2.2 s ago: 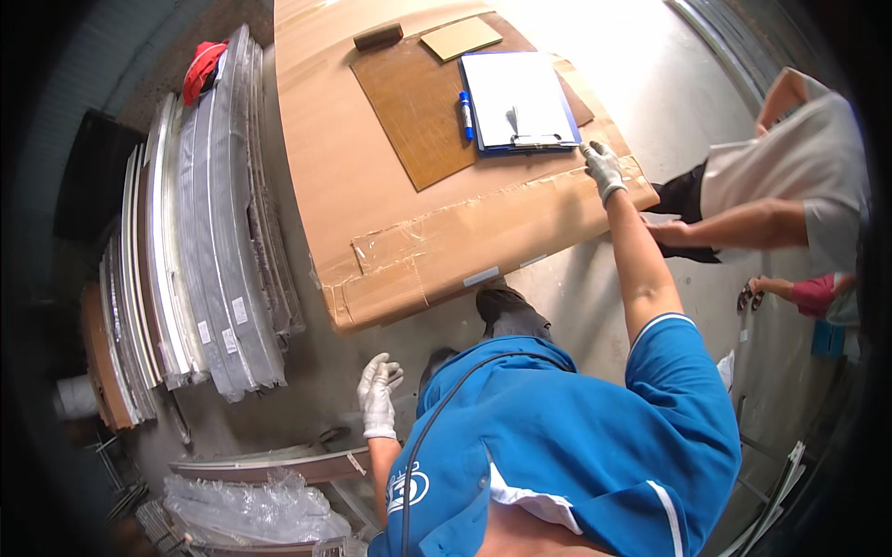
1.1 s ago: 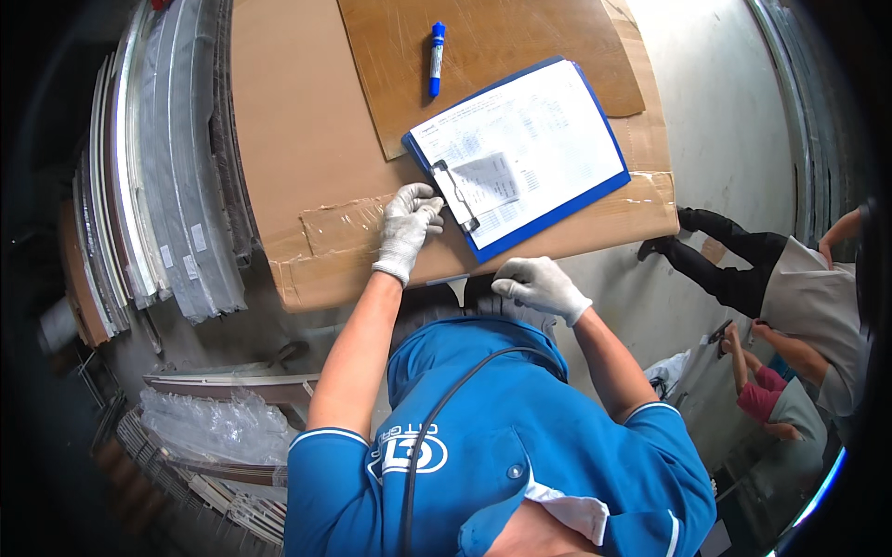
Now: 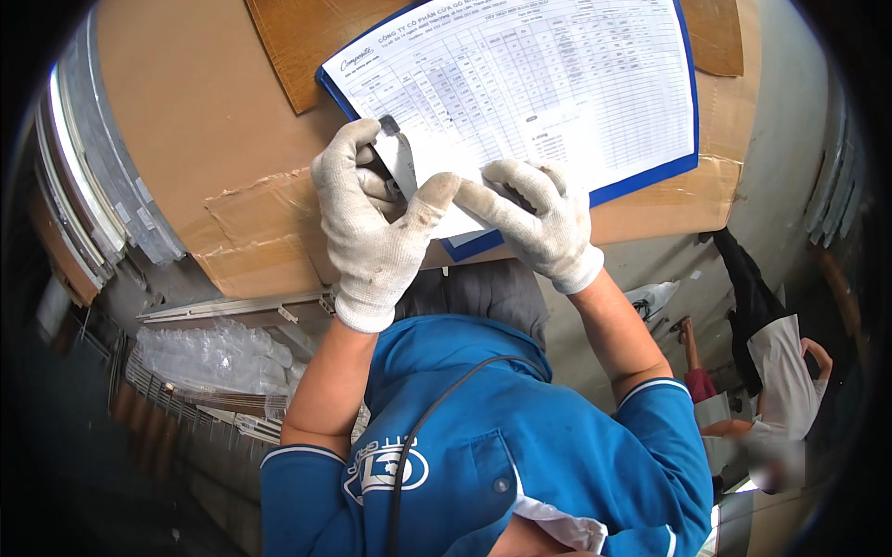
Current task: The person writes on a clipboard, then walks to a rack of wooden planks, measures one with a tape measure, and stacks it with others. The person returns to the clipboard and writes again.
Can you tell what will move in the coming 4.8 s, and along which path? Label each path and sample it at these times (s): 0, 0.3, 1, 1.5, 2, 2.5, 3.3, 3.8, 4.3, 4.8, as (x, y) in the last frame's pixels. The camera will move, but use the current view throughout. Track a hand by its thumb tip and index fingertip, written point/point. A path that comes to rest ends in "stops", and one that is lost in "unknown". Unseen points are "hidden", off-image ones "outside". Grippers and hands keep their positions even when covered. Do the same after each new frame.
blue clipboard with papers: (516, 104) (512, 105) (514, 106) (520, 112) (543, 131) (479, 172) (384, 208) (383, 216) (381, 221) (380, 225)
blue marker pen: outside outside outside outside outside outside (683, 86) (740, 228) (534, 311) (455, 324)
left hand: (448, 179)/(373, 128) (438, 176)/(382, 124) (436, 168)/(362, 129) (435, 175)/(368, 135) (419, 176)/(370, 138) (368, 270)/(331, 190) (331, 340)/(258, 259) (326, 347)/(254, 271) (332, 352)/(254, 273) (333, 354)/(255, 271)
right hand: (487, 221)/(457, 189) (473, 242)/(463, 186) (470, 215)/(466, 157) (660, 105)/(699, 88) (701, 135)/(690, 124) (666, 80)/(699, 38) (671, 68)/(663, 30) (724, 169)/(683, 53) (524, 370)/(506, 273) (448, 368)/(422, 345)

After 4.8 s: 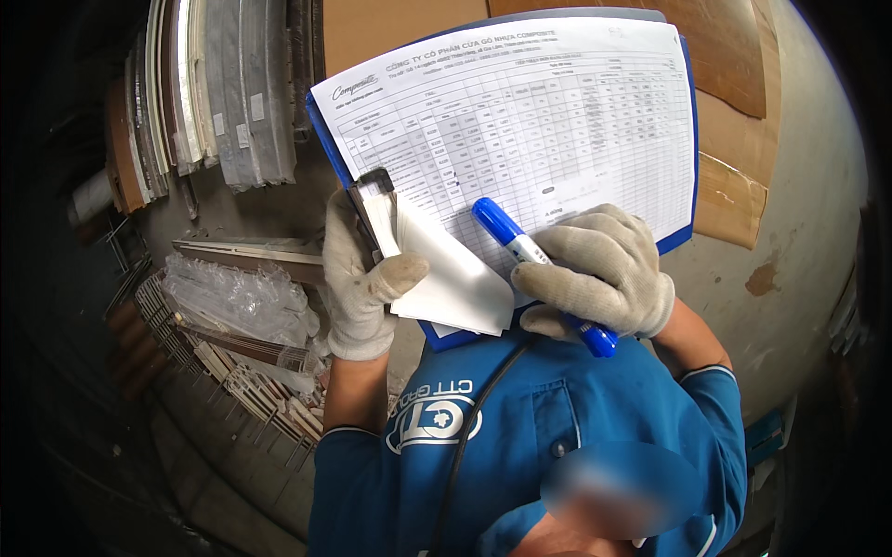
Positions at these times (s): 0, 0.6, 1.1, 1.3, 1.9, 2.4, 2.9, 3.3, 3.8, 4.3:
blue clipboard with papers: (510, 167) (516, 177) (516, 181) (522, 180) (521, 177) (525, 178) (529, 184) (529, 191) (536, 195) (541, 190)
left hand: (425, 258)/(374, 171) (423, 263)/(382, 180) (424, 267)/(384, 186) (431, 265)/(392, 184) (430, 263)/(390, 184) (431, 268)/(393, 184) (433, 273)/(400, 191) (437, 282)/(404, 201) (449, 285)/(409, 199) (451, 278)/(412, 194)
right hand: (519, 321)/(516, 274) (514, 305)/(513, 270) (517, 308)/(520, 264) (526, 302)/(521, 267) (531, 293)/(521, 262) (534, 295)/(523, 262) (536, 297)/(525, 268) (537, 303)/(526, 277) (542, 307)/(537, 279) (548, 304)/(541, 274)

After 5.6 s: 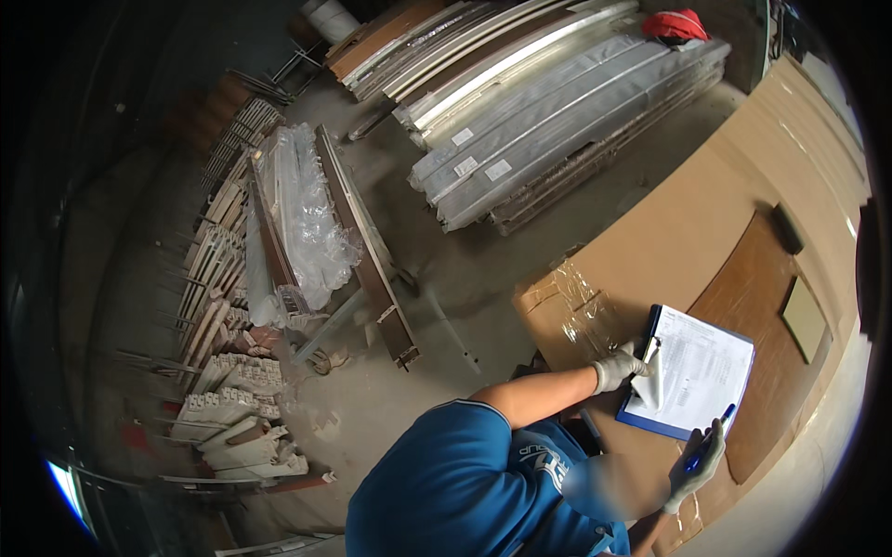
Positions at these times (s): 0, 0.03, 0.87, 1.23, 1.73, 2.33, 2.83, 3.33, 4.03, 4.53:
blue marker pen: (711, 439) (711, 432) (699, 370) (711, 354) (676, 300) hidden hidden hidden hidden hidden
left hand: (651, 371)/(652, 344) (653, 370)/(653, 343) (457, 377)/(458, 372) (389, 455)/(391, 458) (407, 440)/(410, 438) (413, 484)/(417, 484) (347, 497)/(350, 495) (300, 463)/(304, 463) (232, 400)/(234, 400) (217, 313)/(216, 309)
right hand: (699, 431)/(719, 420) (702, 426)/(721, 414) (686, 368)/(692, 351) (705, 347)/(704, 342) (687, 306)/(680, 297) (567, 311)/(567, 307) (397, 367)/(401, 360) (307, 395)/(316, 395) (268, 358)/(274, 359) (259, 313)/(264, 313)

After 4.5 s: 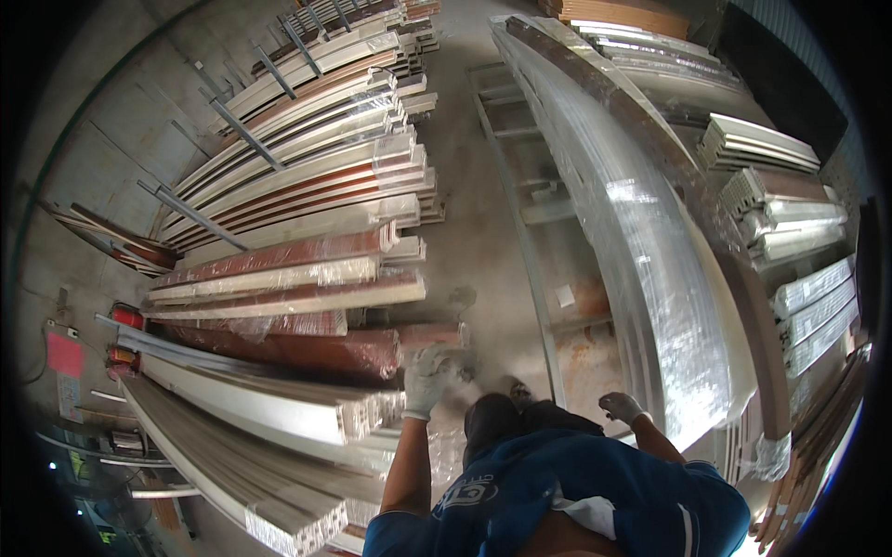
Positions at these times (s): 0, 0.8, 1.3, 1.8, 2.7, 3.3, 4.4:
left hand: (444, 364)/(442, 349) (412, 133)/(411, 127) (433, 76)/(433, 74) (441, 47)/(441, 48) (425, 42)/(425, 45) (422, 17)/(424, 17) (427, 1)/(428, 3)
right hand: (601, 408)/(601, 405) (576, 223)/(580, 228) (532, 108)/(530, 109) (530, 118)/(532, 121) (477, 45)/(482, 47) (475, 35)/(475, 36) (489, 14)/(489, 14)

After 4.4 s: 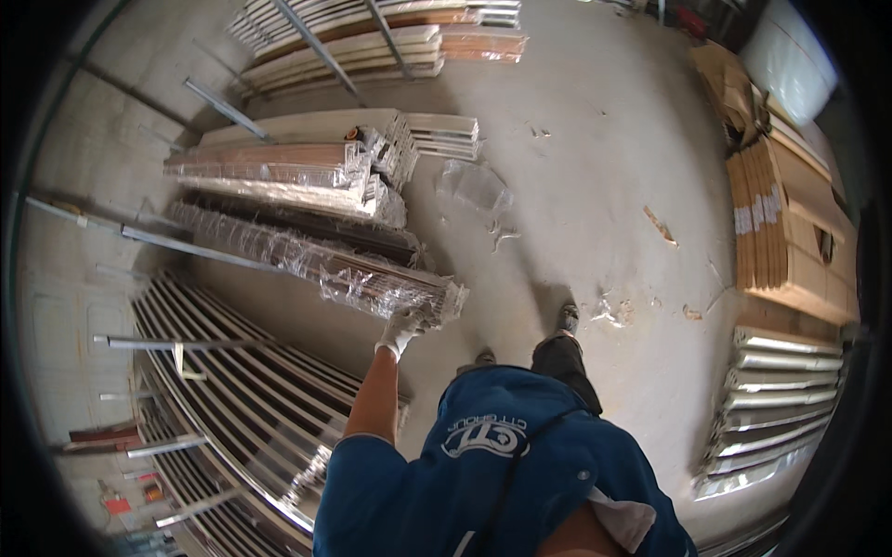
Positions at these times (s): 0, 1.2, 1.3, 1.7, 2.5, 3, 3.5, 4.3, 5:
orange and black tape measure: (355, 135) (355, 135) (355, 135) (355, 135) (355, 135) (355, 135) (355, 135) (353, 135) (383, 97)
left hand: (425, 311)/(431, 314) (410, 216)/(415, 222) (433, 229)/(438, 233) (460, 166)/(460, 167) (457, 158)/(457, 154) (474, 177)/(473, 174) (453, 148)/(451, 154) (363, 129)/(346, 132) (384, 89)/(384, 96)
right hand: (591, 435)/(592, 429) (587, 160)/(588, 163) (580, 131)/(580, 133) (536, 66)/(537, 70) (542, 83)/(543, 86) (554, 99)/(548, 101) (546, 89)/(547, 92) (500, 71)/(502, 75) (387, 77)/(377, 74)

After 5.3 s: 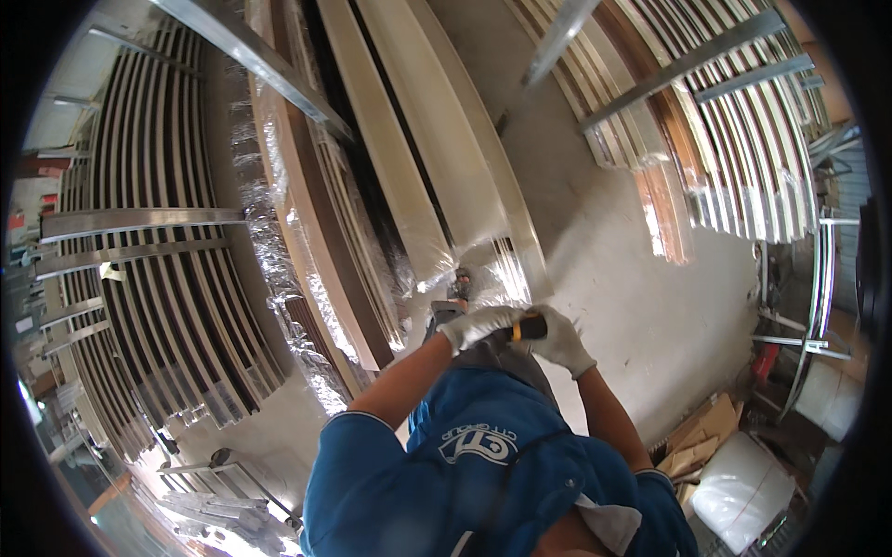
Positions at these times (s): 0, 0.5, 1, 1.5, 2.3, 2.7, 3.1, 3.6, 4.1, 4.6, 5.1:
orange and black tape measure: (527, 329) (560, 324) (592, 384) (610, 389) (625, 442) (612, 416) (600, 383) (610, 427) (612, 414) (613, 400) (609, 405)
left hand: (525, 317)/(528, 317) (536, 339)/(544, 313) (579, 375)/(586, 365) (606, 373)/(605, 359) (394, 128)/(388, 127) (559, 337)/(555, 326) (605, 359)/(601, 359) (609, 278)/(605, 285) (595, 229)/(590, 237) (618, 350)/(615, 351) (609, 305)/(609, 312)
right hand: (518, 343)/(528, 310) (587, 322)/(557, 309) (588, 410)/(582, 360) (598, 411)/(602, 361) (614, 448)/(621, 431) (601, 425)/(604, 411) (589, 396)/(592, 379) (594, 417)/(600, 404) (603, 447)/(610, 439) (602, 407)/(606, 395) (594, 405)/(602, 392)

